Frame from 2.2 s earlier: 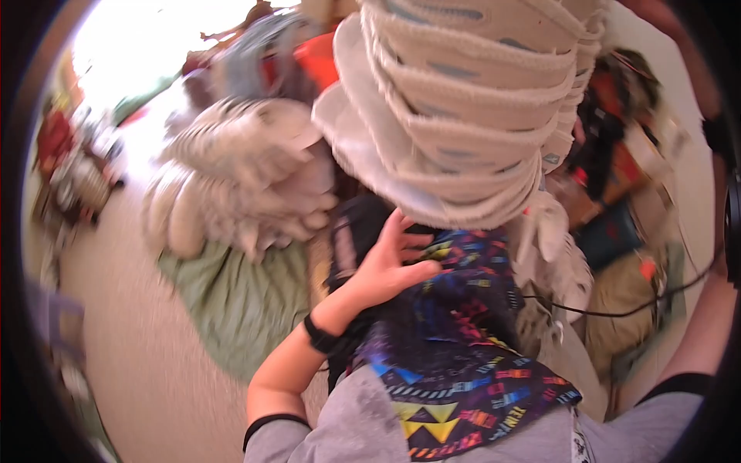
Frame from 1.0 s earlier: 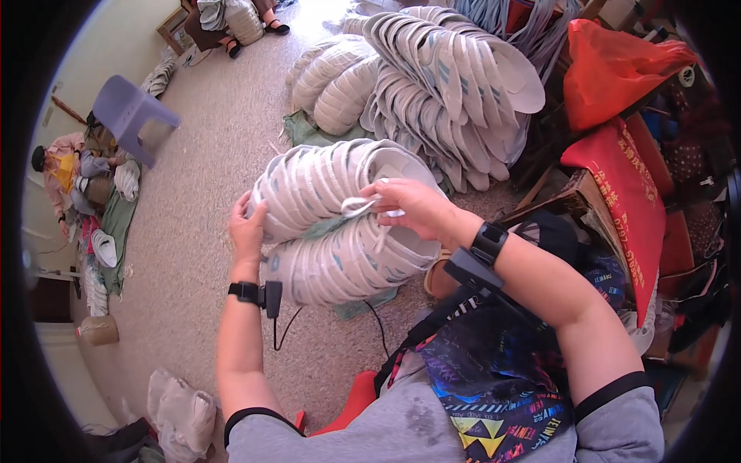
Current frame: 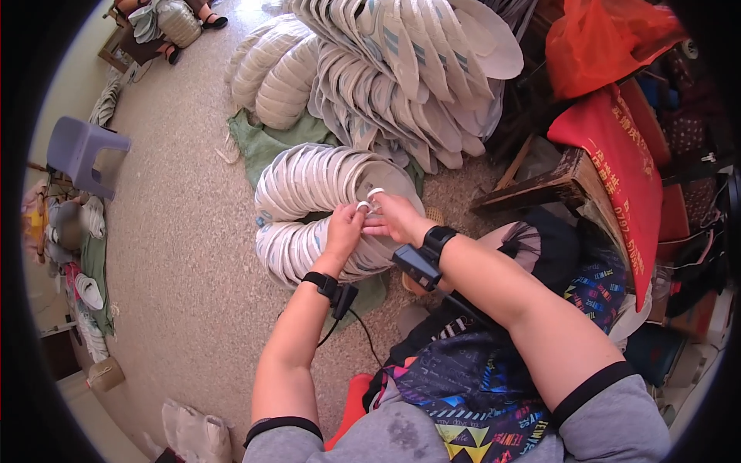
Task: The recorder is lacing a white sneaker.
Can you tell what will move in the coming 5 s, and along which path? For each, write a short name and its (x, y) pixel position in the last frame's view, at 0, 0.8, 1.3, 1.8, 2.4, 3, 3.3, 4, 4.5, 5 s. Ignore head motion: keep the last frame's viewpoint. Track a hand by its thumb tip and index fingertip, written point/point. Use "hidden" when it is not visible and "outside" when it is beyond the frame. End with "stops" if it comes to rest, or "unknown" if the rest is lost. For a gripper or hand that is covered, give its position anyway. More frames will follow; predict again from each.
large bundle of nested white shoe uppers: (324, 211) (362, 225) stops
white tie strip: (368, 201) (341, 197) (347, 201) (338, 208) (357, 201) (359, 222) (361, 211) (364, 197) (354, 181) (402, 126)
left hand: (359, 214)/(362, 206) (335, 213)/(333, 209) (347, 209)/(341, 216) (306, 207)/(296, 199) (342, 166)/(349, 180) (364, 201)/(364, 220) (388, 209)/(392, 221) (347, 221)/(336, 225) (368, 187)/(372, 184) (406, 129)/(416, 134)
right hand: (373, 194)/(368, 197) (426, 199)/(426, 197) (590, 240)/(585, 230) (616, 252)/(611, 244) (612, 261)/(610, 253) (611, 260)/(609, 251) (609, 259)/(607, 251) (609, 266)/(609, 257) unknown

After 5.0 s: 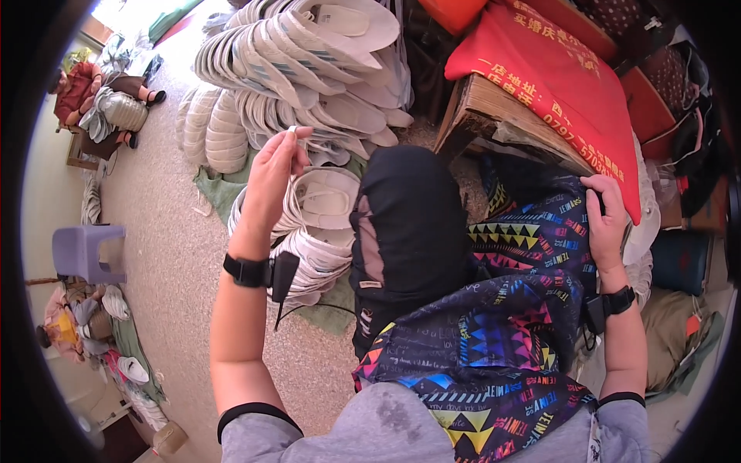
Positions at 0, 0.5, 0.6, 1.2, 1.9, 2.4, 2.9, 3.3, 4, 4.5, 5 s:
white tie strip: (292, 132) hidden hidden hidden hidden hidden hidden (424, 267) stops
thin black rod tool: hidden (464, 214) (464, 214) (464, 214) (473, 217) (590, 131) (606, 105) stops
white sneaker upper with blue stripes: hidden hidden hidden hidden (278, 227) (214, 156) (570, 216) (552, 222) (592, 181) (559, 224) (554, 223)
white sneaker upper with blue stripes: hidden hidden hidden hidden hidden hidden (545, 279) (545, 285) (556, 215) (490, 229) (543, 213)
left hand: (292, 134)/(309, 132) (318, 266)/(318, 248) (318, 273)/(318, 255) (317, 292)/(313, 276) (228, 251)/(231, 261) (106, 237)/(150, 223) (520, 178)/(478, 199) (547, 155)/(513, 173) (516, 196)/(477, 109) (486, 209)/(481, 188) (569, 190)/(558, 150)
right hand: (591, 191)/(586, 182) (569, 208)/(565, 206) (524, 212)/(523, 212) (457, 230)/(467, 235) (467, 219)/(468, 223) (632, 123)/(612, 122) (614, 116)/(595, 114) (590, 255)/(564, 238) (643, 186)/(620, 167) (600, 239)/(582, 229) (599, 236)/(578, 229)

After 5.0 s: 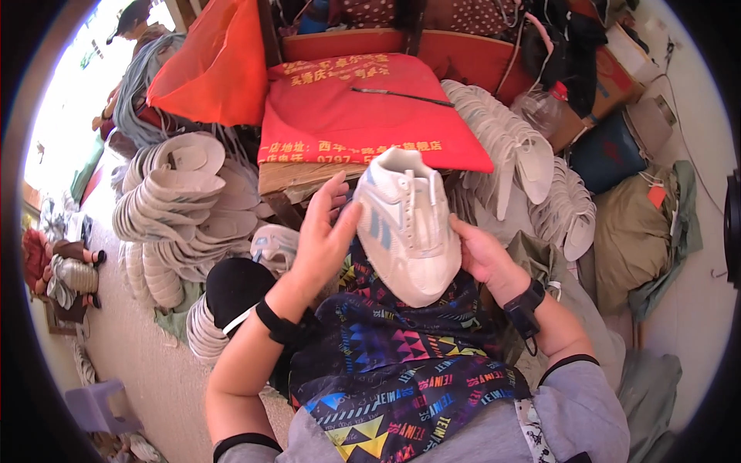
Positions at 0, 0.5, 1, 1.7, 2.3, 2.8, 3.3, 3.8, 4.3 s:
white sneaker upper with blue stripes: (408, 227) (414, 232) (408, 242) (421, 228) (432, 229) (433, 231) (442, 244) stops
light blue shoelace: hidden hidden hidden hidden hidden hidden (492, 286) (542, 201) hidden
gray-green cloth sack: (567, 289) (567, 289) (567, 289) (563, 330) (567, 334) (590, 321) stops
left hand: (358, 207)/(344, 179) (403, 236)/(395, 172) (393, 233)/(365, 190) (368, 226)/(354, 186) (359, 219)/(345, 186) (345, 245)/(336, 203) (311, 245)/(312, 219) (328, 198)/(330, 180) (446, 219)/(436, 218)
right hand: (451, 213)/(431, 218) (412, 188)/(429, 159) (412, 192)/(411, 182) (490, 289)/(491, 293) (527, 308)/(535, 297) (477, 320)/(482, 306) (504, 280)/(503, 282) (551, 193)/(552, 194) (438, 198)/(433, 198)

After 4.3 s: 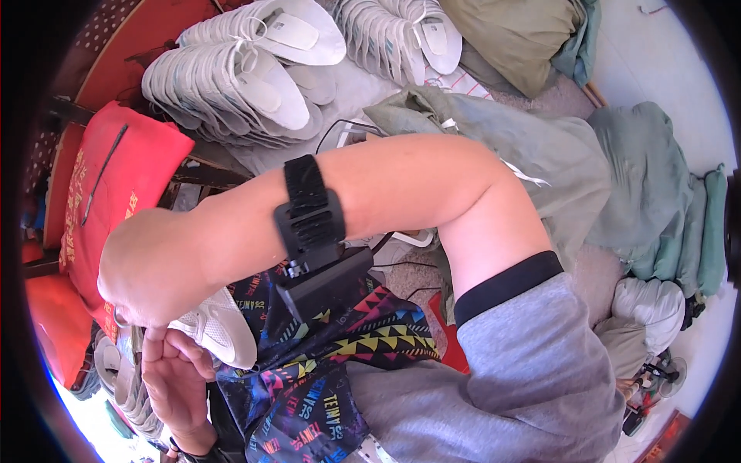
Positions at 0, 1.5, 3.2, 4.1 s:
light blue shoelace: hidden (274, 230) (157, 388) (227, 320)
light blue shoelace: hidden hidden (82, 80) (95, 247)
left hand: (138, 378)/(165, 308) (165, 408)/(173, 405) (199, 391)/(208, 386) (220, 365)/(230, 361)
right hand: (137, 319)/(146, 299) outside unknown

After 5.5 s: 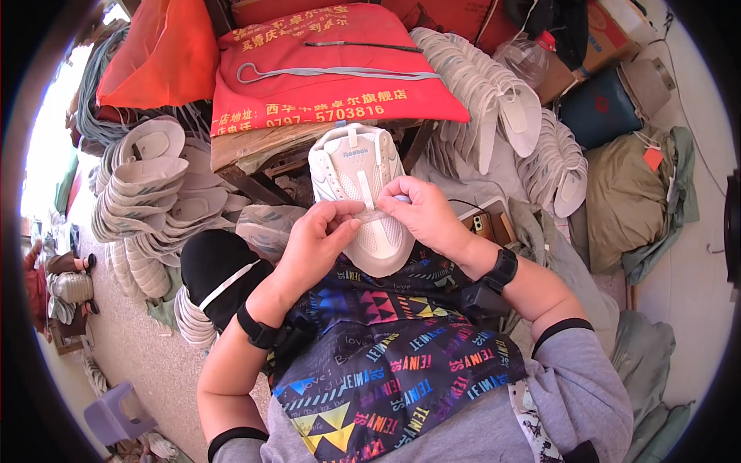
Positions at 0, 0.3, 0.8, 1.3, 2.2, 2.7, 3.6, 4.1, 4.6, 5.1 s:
light blue shoelace: (396, 200) (393, 205) (369, 204) (338, 214) (377, 211) (374, 209) (374, 210) (376, 210) (375, 205) (373, 203)
left hand: (354, 224)/(358, 206) (356, 224)/(356, 203) (357, 214)/(355, 195) (122, 299)/(123, 293) (127, 293)/(126, 278) (316, 208)/(325, 210) (353, 216)/(345, 225) (341, 228)/(343, 210) (336, 220)/(337, 208) (341, 212)/(336, 207)
right hand: (379, 205)/(381, 202) (382, 209)/(389, 202) (378, 208)/(383, 202) (462, 196)/(463, 195) (548, 212)/(545, 212) (439, 196)/(428, 189) (431, 191)/(415, 178) (436, 197)/(414, 180) (404, 203)/(396, 200) (398, 198)/(390, 194)

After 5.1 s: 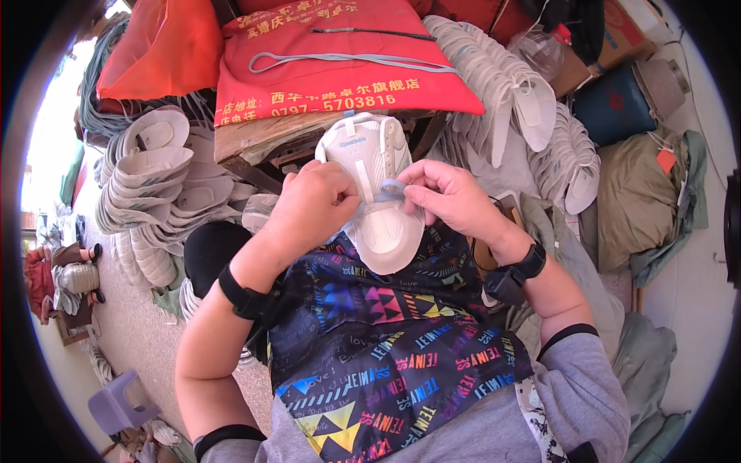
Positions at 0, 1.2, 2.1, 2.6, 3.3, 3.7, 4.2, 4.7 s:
light blue shoelace: (382, 197) (388, 205) (386, 206) (388, 203) (398, 200) (396, 200) (369, 200) (352, 204)
left hand: (348, 205)/(344, 200) (377, 204)/(394, 176) (372, 173)/(381, 167) (374, 178)/(389, 172) (376, 207)/(373, 150) (386, 189)/(383, 136) (372, 164)/(359, 143) (332, 149)/(344, 128)
right hand: (409, 192)/(401, 187) (401, 213)/(397, 218) (406, 205)/(409, 215) (405, 202)/(413, 217) (415, 205)/(405, 185) (408, 208)/(407, 190) (388, 193)/(400, 185) (362, 178)/(362, 183)

